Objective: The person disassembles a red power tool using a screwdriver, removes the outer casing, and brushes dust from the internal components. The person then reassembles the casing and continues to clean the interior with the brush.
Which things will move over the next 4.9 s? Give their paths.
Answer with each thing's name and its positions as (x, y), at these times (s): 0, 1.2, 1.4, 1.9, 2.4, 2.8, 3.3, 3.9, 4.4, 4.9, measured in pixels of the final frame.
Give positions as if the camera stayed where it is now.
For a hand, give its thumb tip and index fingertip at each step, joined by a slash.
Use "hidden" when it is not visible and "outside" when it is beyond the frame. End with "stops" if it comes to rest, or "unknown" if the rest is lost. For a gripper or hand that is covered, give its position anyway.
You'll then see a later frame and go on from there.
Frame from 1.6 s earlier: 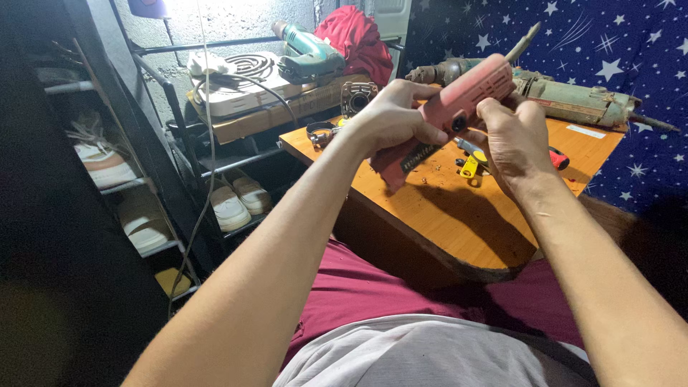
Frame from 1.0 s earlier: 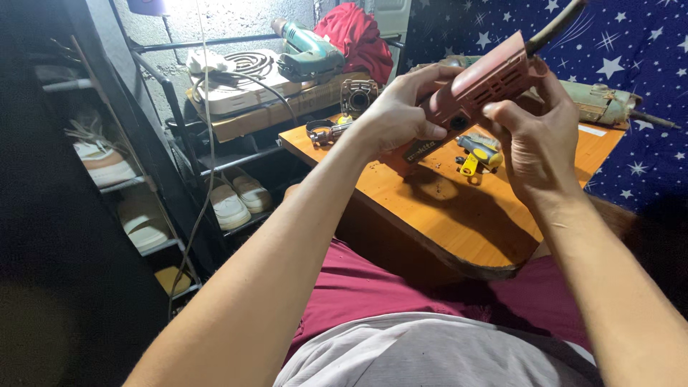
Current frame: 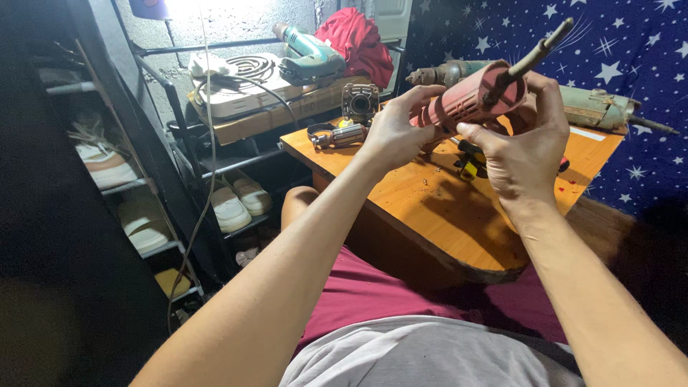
red angle grinder body: (464, 101) (446, 122) (443, 124) (435, 131) (427, 130) (427, 130) (429, 127) (415, 128) (425, 107) (431, 100)
left hand: (446, 131)/(438, 89) (468, 143)/(436, 120) (461, 151)/(425, 128) (442, 167)/(409, 126) (420, 171)/(406, 136) (422, 171)/(407, 136) (422, 168)/(413, 141) (410, 127)/(421, 133) (408, 132)/(421, 123) (406, 132)/(421, 119)
right hand: (460, 126)/(502, 84) (439, 142)/(465, 109) (442, 155)/(463, 110) (430, 185)/(444, 121) (448, 170)/(449, 130) (449, 169)/(439, 126) (448, 173)/(439, 126) (436, 173)/(444, 124) (435, 177)/(451, 115) (436, 174)/(456, 109)

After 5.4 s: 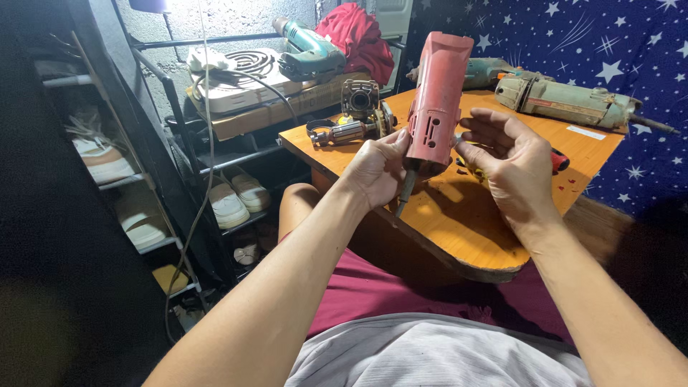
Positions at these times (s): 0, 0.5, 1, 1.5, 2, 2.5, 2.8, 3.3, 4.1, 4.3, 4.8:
red angle grinder body: (437, 100) (442, 109) (443, 119) (438, 107) (444, 105) (433, 108) (429, 118) stops
left hand: (409, 141)/(427, 124) (396, 121)/(432, 124) (395, 134)/(426, 125) (406, 123)/(420, 106) (425, 137)/(421, 97) (436, 139)/(430, 103) (437, 139)/(435, 121) (438, 143)/(441, 132) (416, 160)/(427, 125) (424, 153)/(430, 124) (430, 147)/(429, 117)
right hand: (463, 146)/(469, 115) (457, 147)/(459, 120) (446, 150)/(450, 127) (424, 168)/(457, 121) (431, 177)/(459, 131) (434, 171)/(455, 120) (443, 160)/(453, 116) (444, 159)/(453, 121) (452, 165)/(440, 137) (449, 163)/(435, 130) (448, 159)/(445, 129)

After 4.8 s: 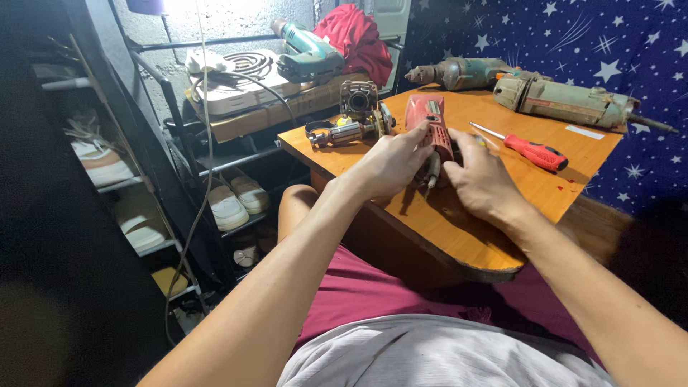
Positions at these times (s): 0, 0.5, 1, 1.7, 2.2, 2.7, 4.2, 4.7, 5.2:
red angle grinder body: (429, 124) (429, 119) (419, 123) (425, 114) (430, 116) (416, 115) (425, 111) (420, 117) (429, 120)
left hand: (430, 149)/(429, 119) (434, 119)/(423, 163) (431, 106)/(436, 131) (440, 123)/(443, 135) (443, 125)/(440, 135) (431, 118)/(432, 130) (432, 121)/(431, 132) (433, 115)/(434, 135) (415, 108)/(440, 128)
right hand: (448, 161)/(445, 132) (441, 155)/(446, 140) (438, 162)/(449, 153) (423, 172)/(452, 125) (423, 177)/(445, 132) (426, 169)/(441, 129) (427, 178)/(442, 131) (443, 163)/(443, 126) (433, 158)/(448, 113)

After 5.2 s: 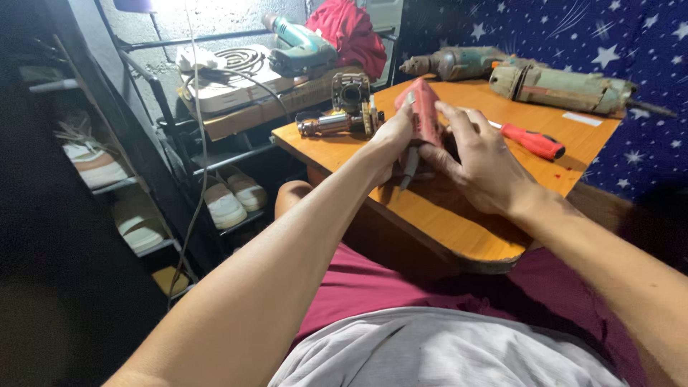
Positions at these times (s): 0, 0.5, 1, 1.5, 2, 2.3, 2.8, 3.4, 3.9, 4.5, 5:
red angle grinder body: (421, 113) (427, 114) (422, 118) (425, 110) (416, 110) (412, 111) (418, 108) (406, 112) (402, 111) (403, 111) (416, 108)
yellow and black screwdriver: hidden hidden hidden hidden (452, 140) (450, 139) (435, 143) (432, 145) (426, 136) (479, 91) (507, 125)
left hand: (407, 101)/(433, 121) (427, 133)/(440, 131) (433, 131)/(411, 110) (432, 141)/(420, 106) (400, 110)/(423, 121) (391, 119)/(417, 117) (403, 115)/(401, 88) (380, 103)/(410, 119) (360, 104)/(404, 114) (354, 103)/(401, 107) (386, 94)/(406, 103)
right hand: (426, 152)/(439, 105) (444, 131)/(443, 109) (448, 116)/(447, 109) (453, 115)/(455, 103) (474, 121)/(483, 113) (457, 144)/(473, 151) (501, 130)/(519, 129) (424, 157)/(421, 152) (422, 152)/(418, 135) (472, 97)/(481, 91) (509, 117)/(506, 111)

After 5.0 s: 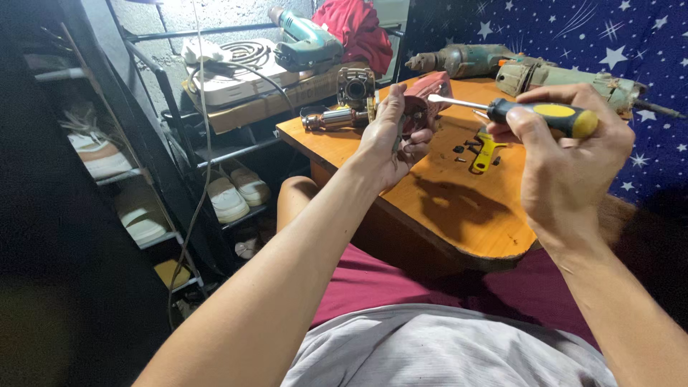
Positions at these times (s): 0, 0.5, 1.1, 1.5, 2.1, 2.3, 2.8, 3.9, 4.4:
yellow and black screwdriver: (521, 113) (519, 124) (489, 134) (493, 149) (480, 122) (481, 120) (477, 131) (461, 164) (459, 157)
left hand: (393, 86)/(413, 95) (406, 89)/(416, 94) (406, 91)/(415, 94) (411, 106)/(418, 98) (416, 119)/(430, 126) (412, 116)/(422, 123) (413, 118)/(418, 125) (411, 123)/(415, 129) (409, 125)/(415, 126)
right hand: (522, 107)/(518, 101) (522, 104)/(520, 114) (485, 117)/(491, 122) (480, 141)/(489, 136) (470, 116)/(477, 120) (475, 108)/(475, 117) (471, 120)/(470, 127) (461, 149)/(450, 174) (462, 143)/(449, 164)

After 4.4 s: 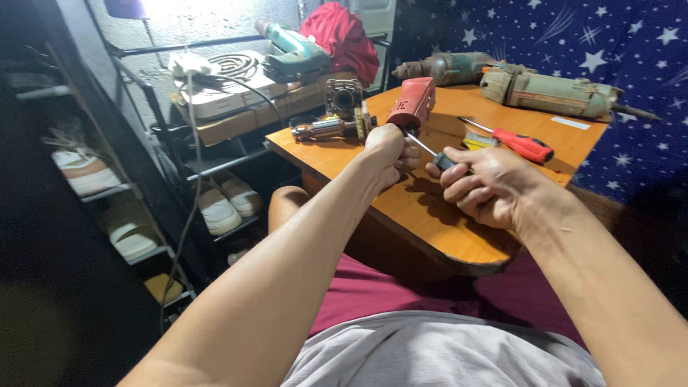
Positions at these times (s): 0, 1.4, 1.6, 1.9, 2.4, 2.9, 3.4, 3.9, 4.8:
red angle grinder body: (413, 104) (411, 103) (411, 102) (415, 105) (435, 114) (443, 114) stops
yellow and black screwdriver: (445, 163) (447, 154) (444, 152) (454, 160) (469, 151) (473, 146) (466, 152) (468, 134) (466, 136)
left hand: (398, 132)/(404, 133) (393, 138)/(396, 135) (390, 134)/(397, 130) (397, 131)/(399, 131) (411, 134)/(415, 137) (407, 132)/(413, 139) (428, 131)/(405, 151) (428, 140)/(388, 132) (428, 147)/(397, 142)
right hand: (449, 150)/(436, 171) (452, 141)/(439, 158) (453, 139)/(438, 152) (460, 150)/(449, 166) (474, 139)/(465, 157) (478, 144)/(473, 152) (471, 149)/(469, 155) (476, 134)/(480, 132) (472, 140)/(475, 138)

